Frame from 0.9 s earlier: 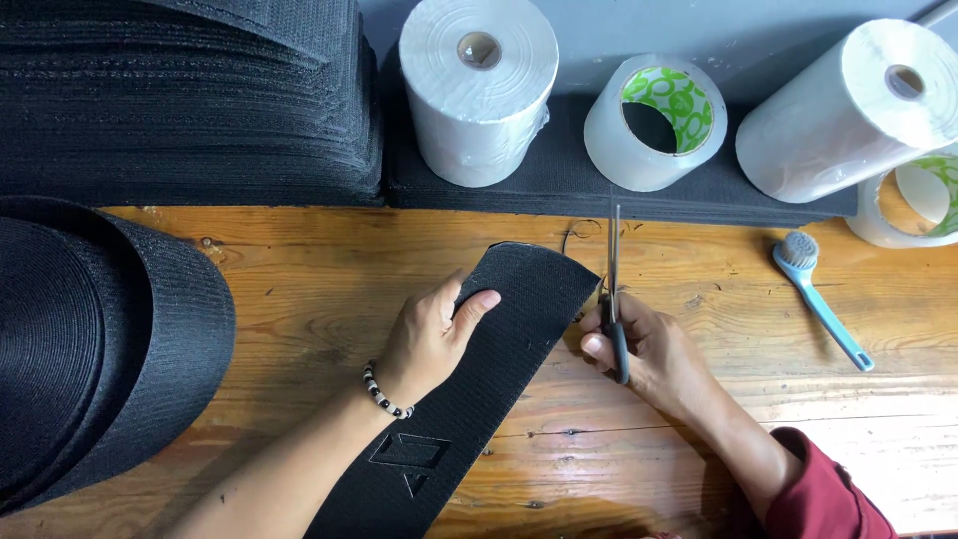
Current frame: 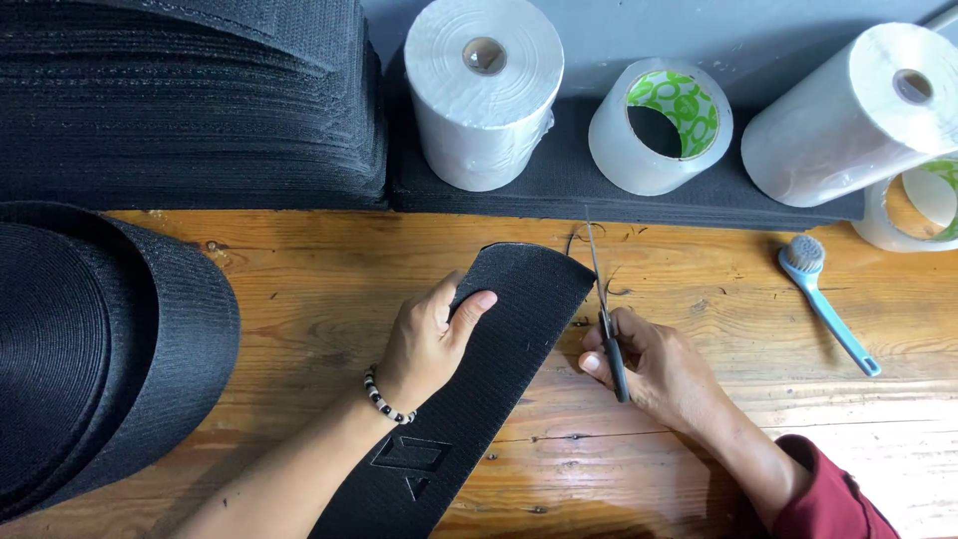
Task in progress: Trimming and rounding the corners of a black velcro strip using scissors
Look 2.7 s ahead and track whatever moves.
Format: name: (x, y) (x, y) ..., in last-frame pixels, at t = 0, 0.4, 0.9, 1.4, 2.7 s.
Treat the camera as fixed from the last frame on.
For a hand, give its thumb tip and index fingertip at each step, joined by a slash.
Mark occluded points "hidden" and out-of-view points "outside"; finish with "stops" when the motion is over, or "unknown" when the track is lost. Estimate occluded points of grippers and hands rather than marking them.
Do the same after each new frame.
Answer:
right hand: (585, 360)/(596, 349) (583, 362)/(595, 354) (587, 362)/(598, 356) (585, 365)/(602, 358) (589, 362)/(606, 369)

